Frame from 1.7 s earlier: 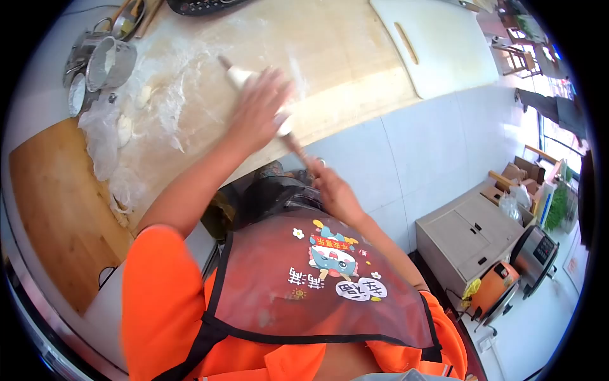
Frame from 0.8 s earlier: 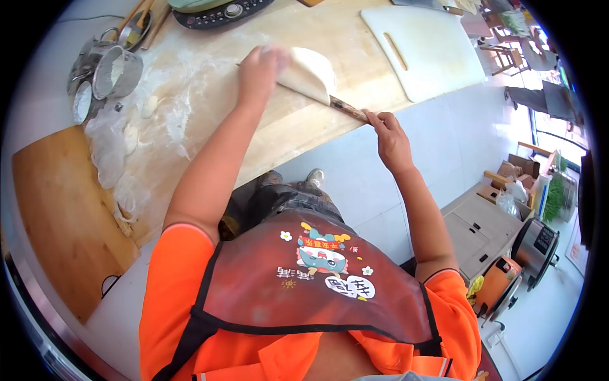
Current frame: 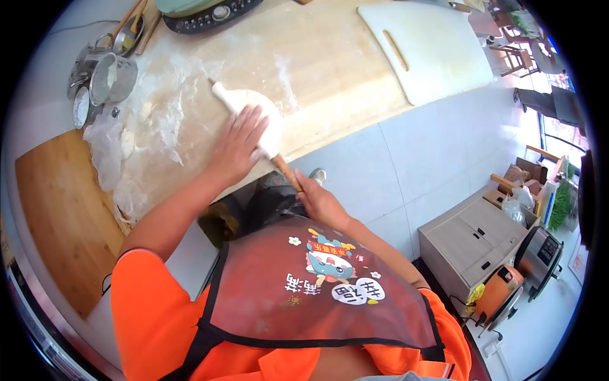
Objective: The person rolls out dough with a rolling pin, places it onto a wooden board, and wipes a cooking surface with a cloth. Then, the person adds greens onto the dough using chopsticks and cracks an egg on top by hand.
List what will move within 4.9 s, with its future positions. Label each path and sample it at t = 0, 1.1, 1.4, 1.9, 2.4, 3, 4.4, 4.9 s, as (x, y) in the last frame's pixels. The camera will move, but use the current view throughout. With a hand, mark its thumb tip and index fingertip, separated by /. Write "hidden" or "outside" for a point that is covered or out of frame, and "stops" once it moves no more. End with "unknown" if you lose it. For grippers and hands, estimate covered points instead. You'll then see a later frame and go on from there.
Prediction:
wooden rolling pin: (261, 142) (305, 98) (289, 136) (271, 123) (276, 114) (327, 73) (308, 117) (258, 126)
round dough sheet: (254, 116) (282, 76) (273, 97) (257, 101) (262, 85) (306, 47) (309, 78) (292, 101)
left hand: (265, 147)/(267, 117) (301, 76)/(294, 54) (264, 150)/(263, 121) (285, 129)/(284, 97) (257, 94)/(246, 81) (242, 65)/(253, 62) (293, 114)/(294, 84) (226, 112)/(245, 108)
right hand: (303, 196)/(297, 172) (380, 134)/(363, 116) (373, 164)/(350, 149) (333, 180)/(320, 156) (316, 168)/(310, 144) (377, 119)/(356, 114) (339, 169)/(337, 150) (325, 169)/(305, 141)

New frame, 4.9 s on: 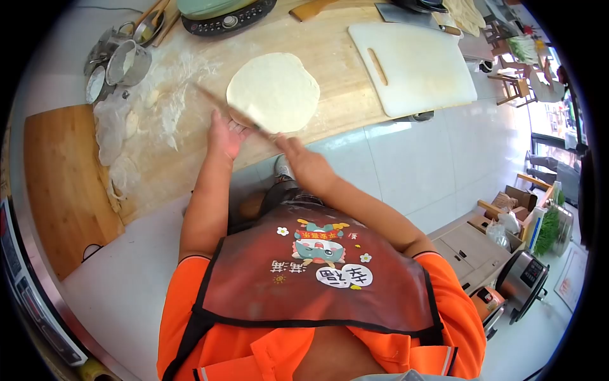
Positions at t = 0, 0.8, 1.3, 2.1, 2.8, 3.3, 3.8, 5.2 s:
wooden rolling pin: (245, 119) (283, 148) (260, 149) (255, 116) (271, 120) (286, 110) (244, 115) (305, 100)
round dough sheet: (273, 92) (273, 92) (252, 122) (265, 95) (261, 92) (273, 91) stops
left hand: (220, 105)/(238, 106) (249, 149)/(252, 123) (253, 140)/(259, 113) (219, 107)/(229, 116) (260, 109)/(260, 84) (326, 95)/(333, 71) (216, 104)/(222, 103) (246, 94)/(235, 97)
right hand: (298, 163)/(282, 137) (335, 176)/(324, 157) (305, 183)/(296, 164) (299, 159)/(292, 140) (340, 146)/(323, 129) (331, 172)/(325, 152) (272, 165)/(268, 141) (340, 144)/(344, 116)

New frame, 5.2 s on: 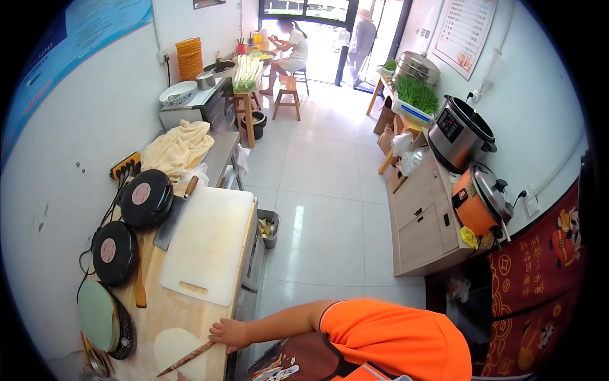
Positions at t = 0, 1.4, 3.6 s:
wooden rolling pin: (190, 356) (201, 340) hidden
left hand: (178, 368)/(177, 373) (195, 356)/(180, 343) (218, 319)/(193, 317)
right hand: (231, 350)/(213, 338) (241, 329)/(229, 328) (332, 302)/(329, 293)

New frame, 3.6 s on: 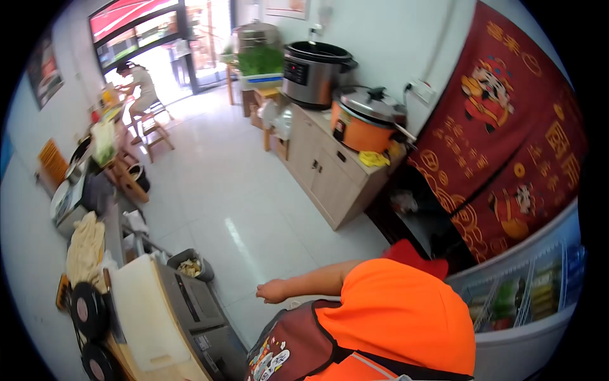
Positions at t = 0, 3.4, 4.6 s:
red printed door curtain: (523, 186) (540, 169) hidden
left hand: (183, 374)/outside (242, 212)/(235, 201) outside
right hand: (266, 304)/(259, 297) (515, 214)/(517, 211) (259, 376)/(253, 371)

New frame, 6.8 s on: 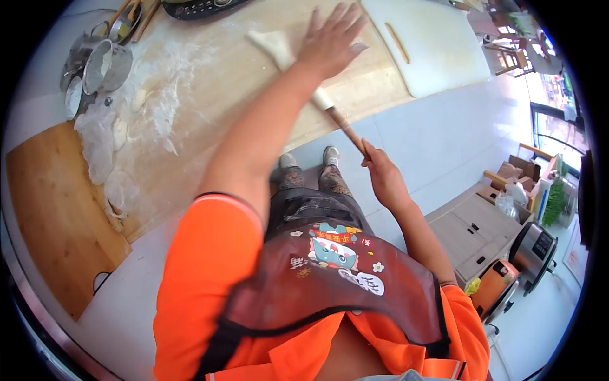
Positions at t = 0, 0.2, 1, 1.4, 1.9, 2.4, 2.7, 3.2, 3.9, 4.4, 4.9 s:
wooden rolling pin: (317, 95) (301, 106) (343, 86) (339, 61) (355, 47) (336, 79) (324, 62) (330, 91) (305, 104) (333, 47) (352, 64)
round dough sheet: (287, 65) (293, 70) (273, 72) (279, 79) (281, 74) (279, 75) (278, 74) (279, 66) (269, 63) (297, 27) (323, 37)
left hand: (350, 54)/(350, 26) (298, 73)/(299, 48) (389, 65)/(396, 37) (313, 40)/(315, 15) (310, 41)/(303, 14) (250, 127)/(241, 132) (260, 120)/(251, 126) (303, 114)/(298, 82) (298, 116)/(304, 82) (241, 69)/(225, 49) (320, 66)/(319, 33)
right hand: (366, 168)/(360, 143) (341, 173)/(338, 149) (356, 155)/(355, 150) (378, 118)/(377, 100) (406, 93)/(397, 76) (409, 119)/(399, 101) (395, 86)/(382, 72) (398, 115)/(383, 102) (343, 166)/(338, 140) (372, 100)/(362, 105) (387, 128)/(390, 117)

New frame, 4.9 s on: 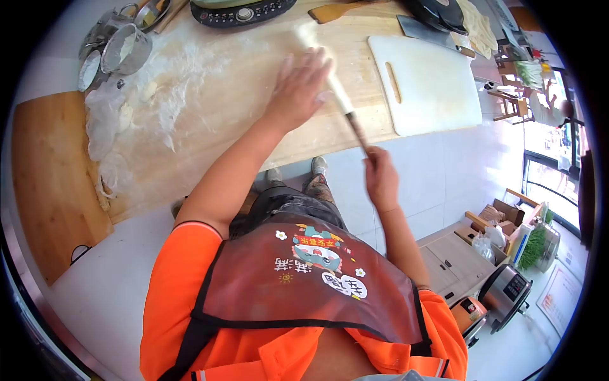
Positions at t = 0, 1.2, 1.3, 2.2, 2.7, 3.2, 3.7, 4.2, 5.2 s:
wooden rolling pin: (343, 100) (282, 75) (283, 78) (268, 90) (292, 89) (303, 67) (275, 64) (377, 24) (423, 107)
round dough sheet: (325, 69) (267, 97) (265, 98) (249, 98) (257, 84) (248, 78) (230, 66) outside (425, 81)
round bamboo tray: hidden hidden hidden hidden hidden hidden hidden (90, 309) (419, 91)
left hand: (316, 96)/(321, 66) (244, 94)/(219, 81) (251, 102)/(224, 89) (252, 145)/(253, 150) (42, 280)/(34, 270) outside unknown
right hand: (366, 161)/(372, 151) (327, 59)/(316, 49) (327, 61)/(314, 48) (336, 58)/(329, 51) (345, 77)/(341, 77) (354, 67)/(343, 83) (347, 67)/(332, 83) (432, 72)/(413, 75) (439, 159)/(444, 146)

